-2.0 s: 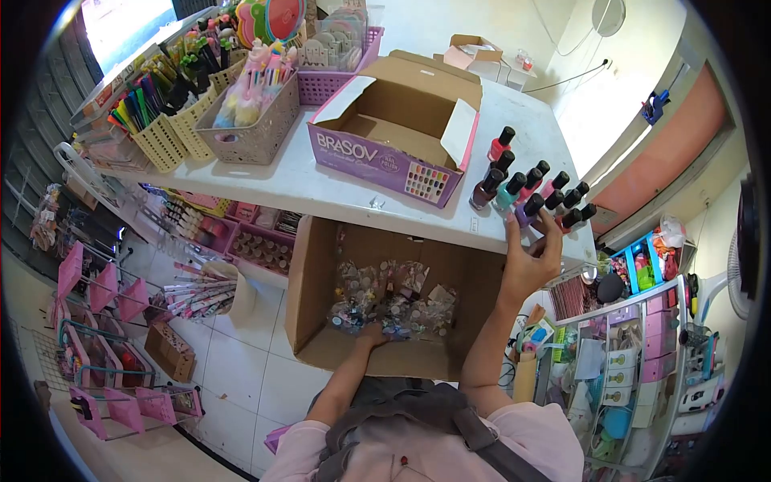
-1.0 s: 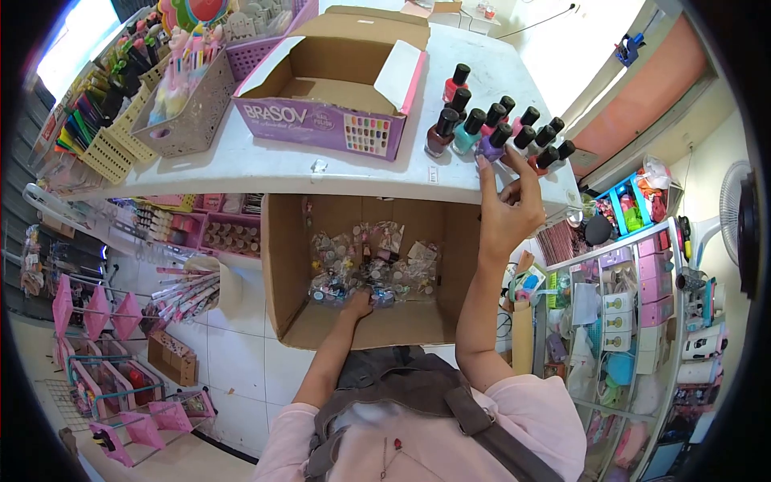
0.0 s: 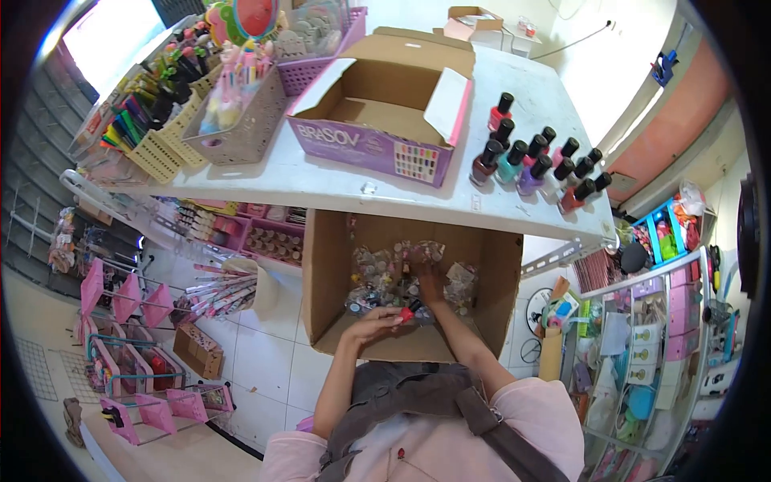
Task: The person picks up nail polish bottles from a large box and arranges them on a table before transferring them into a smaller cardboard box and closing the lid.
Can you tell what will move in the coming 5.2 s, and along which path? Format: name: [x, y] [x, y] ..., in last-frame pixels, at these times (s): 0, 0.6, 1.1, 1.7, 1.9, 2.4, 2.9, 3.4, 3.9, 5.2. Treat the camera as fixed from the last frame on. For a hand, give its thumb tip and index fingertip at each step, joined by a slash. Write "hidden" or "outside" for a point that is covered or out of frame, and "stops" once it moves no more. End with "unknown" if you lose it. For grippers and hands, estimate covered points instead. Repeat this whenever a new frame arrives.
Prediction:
small purple Brasov box: [385, 111] [385, 111] [385, 111] [400, 96] stops
bright red nail polish bottle: [404, 315] [263, 210] [283, 136] stops
lilac nail polish bottle: hidden [396, 309] [325, 172] [310, 130] stops
dark coral nail polish bottle: hidden hidden hidden hidden hidden hidden hidden hidden [319, 254] [301, 148]
mauve pink nail polish bottle: hidden hidden hidden hidden hidden hidden hidden [409, 282] [384, 198] [338, 137]
left hand: [402, 323]/[407, 317] [296, 226]/[276, 204] [299, 149]/[281, 138] [321, 251]/[307, 243] [360, 265]/[351, 257] [406, 288]/[401, 267] [410, 286]/[401, 270] [400, 292]/[396, 279] [304, 267]/[290, 257] [285, 192]/[246, 187]
right hand: [423, 277]/[419, 266] [401, 314]/[388, 296] [324, 182]/[329, 158] [306, 143]/[315, 106] [306, 146]/[314, 106] [412, 276]/[407, 264] [418, 284]/[419, 274] [401, 283]/[403, 269] [359, 212]/[379, 186] [328, 159]/[355, 124]

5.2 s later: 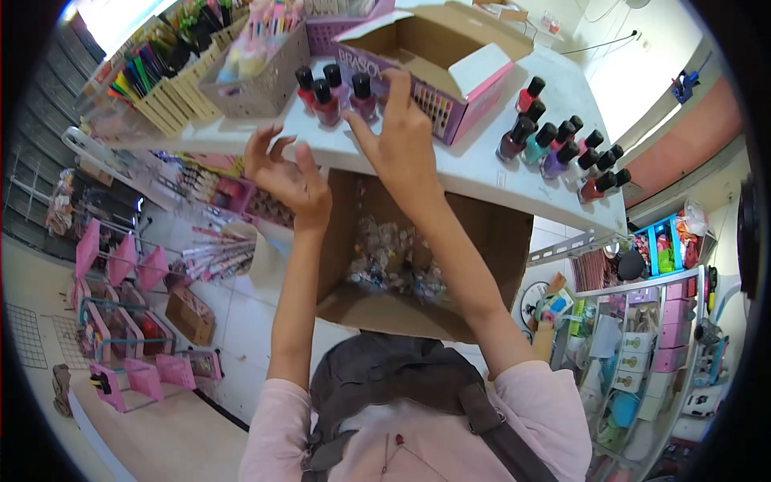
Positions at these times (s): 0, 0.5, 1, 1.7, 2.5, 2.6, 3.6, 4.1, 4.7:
small purple Brasov box: [428, 70] [428, 70] [428, 70] [428, 70] [444, 40] [447, 37] [445, 48] stops
clear nail polish bottle: hidden hidden hidden [426, 237] [423, 80] stops
reddish brown nail polish bottle: hidden hidden hidden hidden [376, 92] [378, 73] [401, 79] stops
copper orange nail polish bottle: hidden hidden hidden hidden hidden hidden hidden [406, 255] [446, 105]
left hand: [307, 145]/[265, 137] [400, 257]/[403, 248] [415, 266]/[409, 252] [393, 264]/[395, 254] [388, 96]/[381, 79] [392, 77]/[384, 63] [403, 67]/[403, 54] [358, 194]/[374, 191] [373, 281]/[378, 272]
right hand: [357, 116]/[389, 84] [417, 249]/[415, 240] [405, 274]/[407, 268] [424, 249]/[437, 222] [428, 78]/[437, 56] [440, 91]/[450, 67] [395, 275]/[399, 267] [400, 253]/[396, 249] [430, 111]/[452, 90]

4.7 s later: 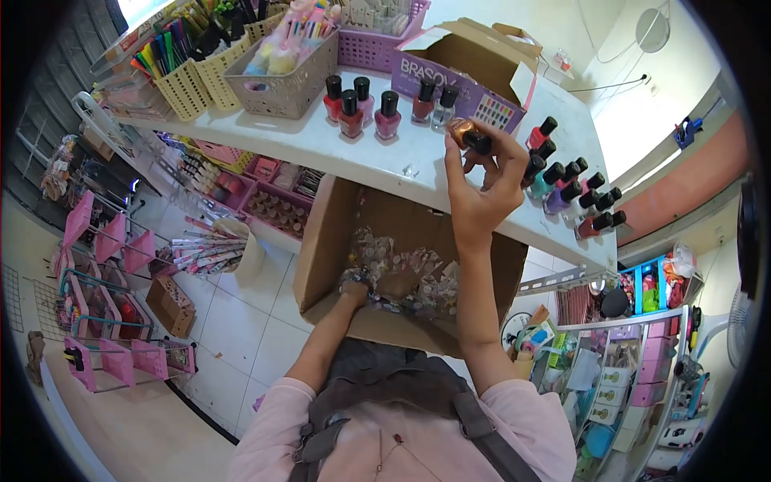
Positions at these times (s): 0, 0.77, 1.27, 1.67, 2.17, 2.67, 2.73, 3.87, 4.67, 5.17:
blue nail polish bottle: hidden hidden [362, 271] [344, 260] [445, 171] hidden hidden [440, 126] stops
nude beige nail polish bottle: hidden hidden hidden hidden [389, 290] [493, 185] [480, 167] [464, 146] stops
pile of small clear plastic packets: [404, 275] [404, 275] [404, 275] [404, 275] [404, 275] [404, 275] [404, 275] [404, 275] [411, 279] [420, 292]
left hand: [362, 295]/[368, 286] [363, 298]/[360, 286] [361, 282]/[351, 271] [341, 273]/[333, 245] [430, 170]/[436, 148] [452, 126]/[456, 104] [455, 125]/[458, 99] [372, 346]/[388, 329] [374, 287]/[364, 283] [415, 334]/[418, 317]
right hand: [452, 138]/[477, 122] [464, 135]/[494, 110] [383, 286]/[384, 280] [393, 300]/[393, 294] [389, 301]/[385, 287] [479, 198]/[499, 181] [473, 179]/[494, 161] [406, 310]/[404, 303] [402, 310]/[403, 293] [452, 282]/[464, 266]

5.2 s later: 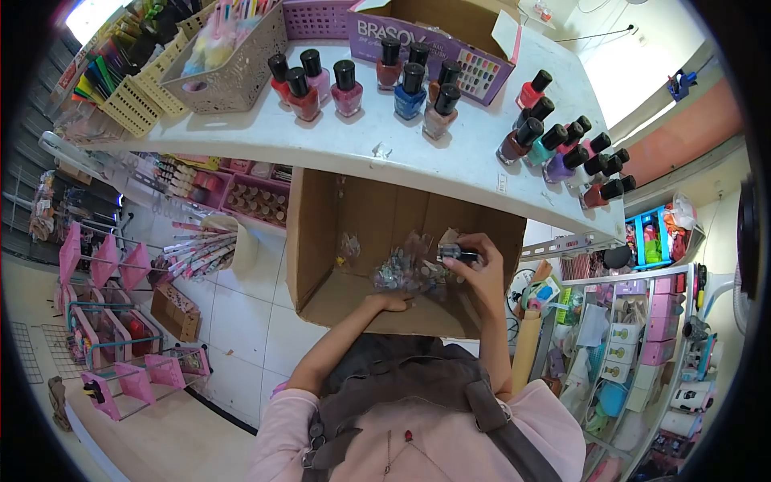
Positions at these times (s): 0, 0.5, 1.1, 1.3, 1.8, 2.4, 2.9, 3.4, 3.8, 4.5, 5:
large brown cardboard box: [404, 255] [404, 255] [404, 255] [404, 255] [418, 242] hidden hidden hidden hidden hidden hidden
small purple Brasov box: [435, 42] [435, 42] [435, 42] [435, 42] [435, 42] [435, 42] [435, 42] [435, 42] [446, 29] [485, 31] [483, 31]
dark grey nail polish bottle: [457, 254] [493, 157] [477, 127] stops
pile of small clear plastic packets: [416, 270] [425, 275] [425, 275] [425, 275] [433, 254] hidden hidden hidden hidden hidden hidden
left hand: [416, 311]/[418, 292] [376, 334]/[366, 304] [362, 322]/[357, 306] [361, 323]/[356, 310] [348, 283]/[334, 270] [349, 227]/[338, 204] [346, 225]/[339, 211] outside outside [436, 7]/[412, 3] [430, 17]/[422, 12]
right hand: [448, 262]/[459, 243] [481, 169]/[526, 143] [467, 147]/[501, 106] [480, 175]/[528, 135] [507, 275]/[509, 278] [495, 228]/[501, 220] [499, 270]/[501, 250] [594, 54]/[571, 27] [536, 37]/[534, 36] [561, 49]/[558, 32] [556, 38]/[557, 21]

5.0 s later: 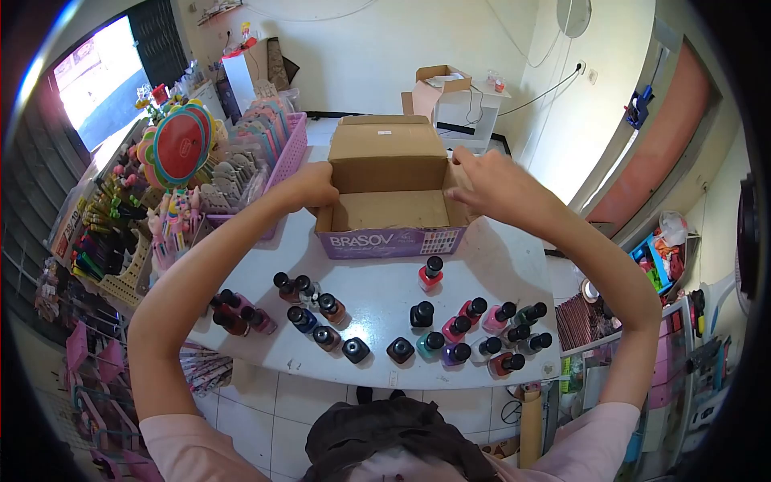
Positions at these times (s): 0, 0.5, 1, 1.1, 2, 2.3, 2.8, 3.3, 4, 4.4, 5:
clear nail polish bottle: [308, 290] [308, 290] [308, 290] [308, 290] [312, 289] [312, 285] [295, 259] [323, 206] [333, 182] [336, 188] [342, 199]
reddish brown nail polish bottle: [287, 287] [287, 287] [287, 287] [287, 287] [287, 287] [287, 287] [287, 287] [287, 287] [289, 287] [327, 198] [398, 208]
dark grey nail polish bottle: [355, 351] [355, 351] [355, 351] [355, 351] [355, 351] [353, 350] [348, 195] [344, 196] stops
black nail polish bottle: [422, 315] [418, 313] [347, 179] [347, 184] [339, 182] stops
left hand: [333, 200]/[330, 188] [319, 173]/[308, 174] [250, 204]/[266, 186] [255, 238]/[273, 221] [312, 292]/[307, 275] [312, 284]/[307, 272] [289, 261]/[288, 241] [326, 198]/[323, 181] [334, 171]/[333, 156] [309, 125]/[308, 113] [344, 189]/[344, 174]
right hand: [457, 191]/[459, 164] [421, 312]/[421, 297] [348, 166]/[347, 140] [342, 167]/[339, 140] [367, 335]/[361, 317] [366, 347]/[358, 333] [356, 188]/[346, 176] [345, 182]/[340, 158] [292, 287]/[291, 280] [337, 199]/[324, 186] [402, 211]/[390, 197]

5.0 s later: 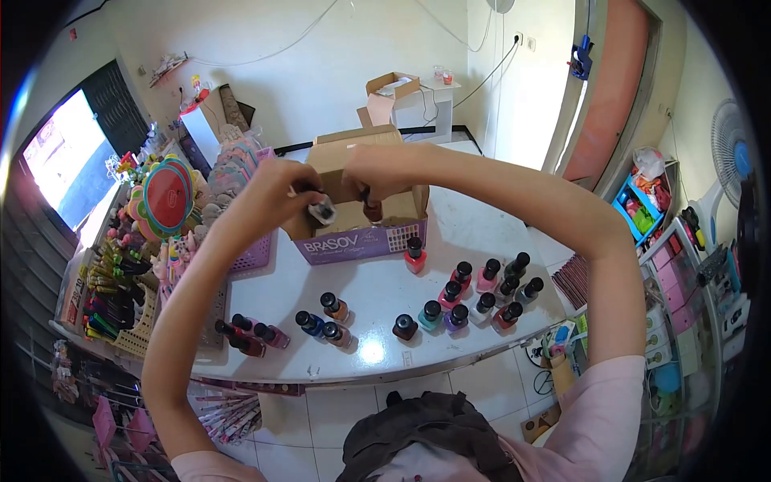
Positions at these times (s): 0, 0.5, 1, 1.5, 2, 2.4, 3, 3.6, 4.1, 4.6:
clear nail polish bottle: [319, 207] [348, 212] [354, 221] [354, 221] [354, 221] [354, 221] [354, 221] [341, 207] [328, 199] hidden
reddish brown nail polish bottle: [371, 206] [378, 209] [378, 209] [378, 209] [378, 209] [378, 209] [378, 209] [378, 209] [378, 209] [339, 207]
light grey nail polish bottle: [530, 290] [530, 290] [531, 289] [563, 297] [581, 233] [332, 190] [313, 204] [311, 210] stops
taupe nail polish bottle: [506, 289] [506, 289] [506, 289] [506, 292] [441, 121] [306, 203] [304, 217] [310, 223] [306, 230] [306, 230]
left hand: [319, 198]/[316, 187] [355, 222]/[354, 212] [502, 273]/[502, 251] [501, 292]/[506, 278] [419, 115]/[430, 88] [299, 195]/[296, 184] [300, 217]/[291, 209] [308, 234]/[292, 218] [338, 302]/[324, 282] [333, 298]/[320, 287]
right hand: [375, 208]/[362, 199] [536, 270]/[525, 251] [540, 297]/[540, 280] [573, 303]/[576, 287] [597, 236]/[599, 213] [338, 189]/[337, 169] [323, 207]/[314, 198] [343, 197]/[332, 193] [340, 187]/[331, 177] [340, 200]/[337, 191]

